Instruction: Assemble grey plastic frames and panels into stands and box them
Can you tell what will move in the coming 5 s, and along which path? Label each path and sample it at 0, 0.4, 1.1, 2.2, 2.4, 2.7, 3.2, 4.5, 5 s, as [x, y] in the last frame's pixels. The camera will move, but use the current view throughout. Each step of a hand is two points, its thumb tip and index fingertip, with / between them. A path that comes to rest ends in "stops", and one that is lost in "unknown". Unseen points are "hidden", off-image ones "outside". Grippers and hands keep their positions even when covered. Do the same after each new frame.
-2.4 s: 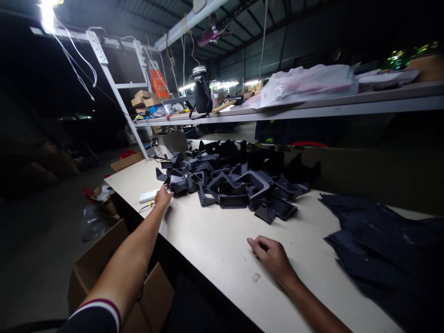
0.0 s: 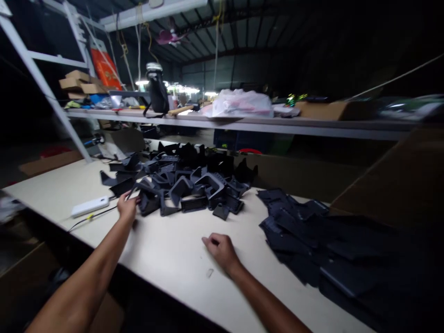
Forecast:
grey plastic frame with triangular ends: hidden [123, 188] hidden [102, 198] [117, 210] [134, 210] [134, 216] [150, 281] outside
right hand: [205, 238]/[210, 249] [204, 241]/[210, 251] [205, 240]/[211, 252] [205, 237]/[212, 250] [205, 238]/[211, 250] [203, 241]/[211, 252] [210, 247]/[217, 259] unknown

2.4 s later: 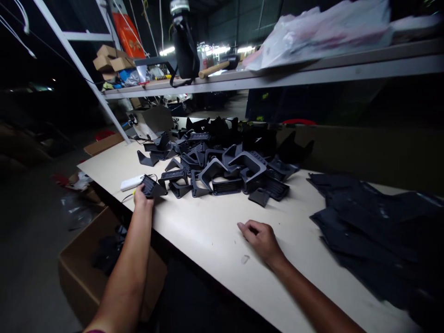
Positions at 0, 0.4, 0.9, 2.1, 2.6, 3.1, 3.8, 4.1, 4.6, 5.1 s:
grey plastic frame with triangular ends: [153, 188] [167, 189] [168, 195] [186, 260] outside outside outside [218, 316] [214, 291] [212, 277]
grey curved plastic panel: hidden hidden hidden hidden hidden hidden [396, 223] [286, 257] [273, 261] [238, 265]
left hand: [150, 178]/[151, 178] [159, 180]/[162, 180] [153, 186]/[158, 185] [181, 244]/[183, 241] [184, 309]/[221, 283] [190, 321]/[215, 320] [214, 296]/[233, 308] [201, 250]/[240, 284] [191, 243]/[223, 250] [193, 240]/[218, 240]
right hand: [240, 224]/[247, 237] [238, 226]/[246, 239] [247, 236]/[254, 248] unknown

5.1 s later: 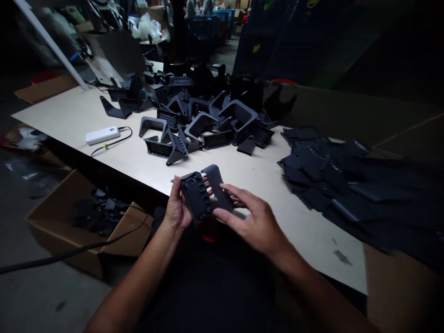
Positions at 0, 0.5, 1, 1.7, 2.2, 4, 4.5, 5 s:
grey plastic frame with triangular ends: [195, 196] [193, 193] [193, 190] [192, 187] [189, 187] [263, 215] [273, 222] [267, 238]
grey curved plastic panel: [218, 188] [218, 189] [255, 185] [211, 202] [208, 202] [264, 236] [270, 245] [268, 253]
left hand: [177, 174]/[201, 175] [184, 180]/[202, 177] [202, 206]/[207, 180] [191, 182]/[210, 177] [188, 180]/[208, 177] [267, 220]/[283, 206] [280, 211]/[291, 211] [276, 217]/[270, 220]
right hand: [217, 208]/[221, 184] [217, 208]/[222, 185] [250, 198]/[258, 180] [209, 225]/[214, 199] [206, 226]/[212, 200] unknown

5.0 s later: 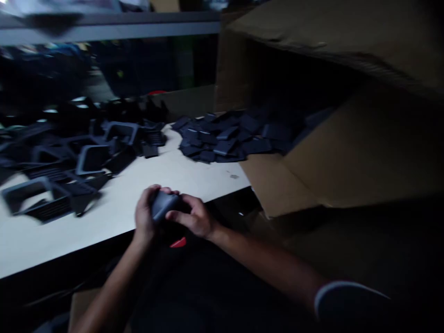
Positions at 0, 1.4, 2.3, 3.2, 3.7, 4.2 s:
grey plastic frame with triangular ends: [162, 202] [172, 202] [183, 193] [147, 179] [139, 153] [128, 159]
grey curved plastic panel: [169, 210] [180, 210] [192, 202] [152, 170] [146, 165] [134, 168]
left hand: [158, 186]/[160, 190] [170, 182]/[170, 188] [176, 174]/[177, 174] [132, 161]/[152, 163] [143, 156]/[151, 157] [135, 161]/[139, 155]
right hand: [163, 217]/[165, 204] [188, 209]/[180, 209] [197, 197]/[186, 198] [150, 162]/[147, 166] [147, 167]/[146, 166] [142, 174]/[137, 169]

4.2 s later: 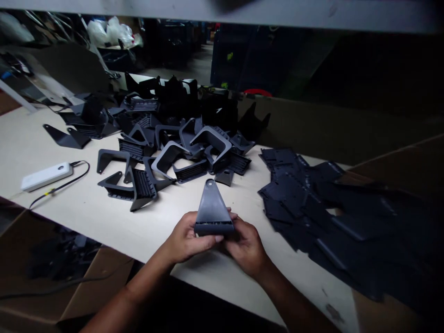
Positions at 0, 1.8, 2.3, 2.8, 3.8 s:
grey plastic frame with triangular ends: [212, 207] hidden [123, 248] [117, 238] [152, 243]
grey curved plastic panel: [214, 230] hidden [123, 273] [116, 262] [150, 275]
small screwdriver: hidden hidden hidden [205, 181] [177, 274]
right hand: [216, 235]/[214, 225] outside outside [198, 192]/[198, 174] [174, 275]/[164, 280]

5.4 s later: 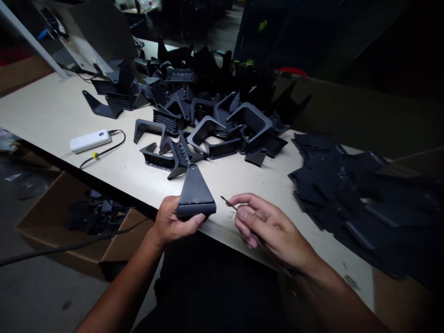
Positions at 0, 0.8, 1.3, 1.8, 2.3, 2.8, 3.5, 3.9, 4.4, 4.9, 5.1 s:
grey plastic frame with triangular ends: [196, 191] hidden hidden hidden [170, 184] [185, 210] [204, 214] [203, 213] [194, 195] [189, 196] [210, 220]
grey curved plastic panel: [196, 211] hidden hidden hidden [173, 202] [189, 231] [209, 230] [208, 229] [213, 218] [214, 211] [213, 208]
small screwdriver: [237, 210] outside hidden hidden hidden hidden hidden hidden hidden hidden hidden
right hand: [237, 207]/[227, 204] outside outside outside [168, 200]/[166, 190] [191, 230]/[188, 213] [198, 238]/[206, 211] [206, 234]/[210, 210] [229, 205]/[227, 221] [219, 191]/[235, 214] [222, 180]/[227, 198]

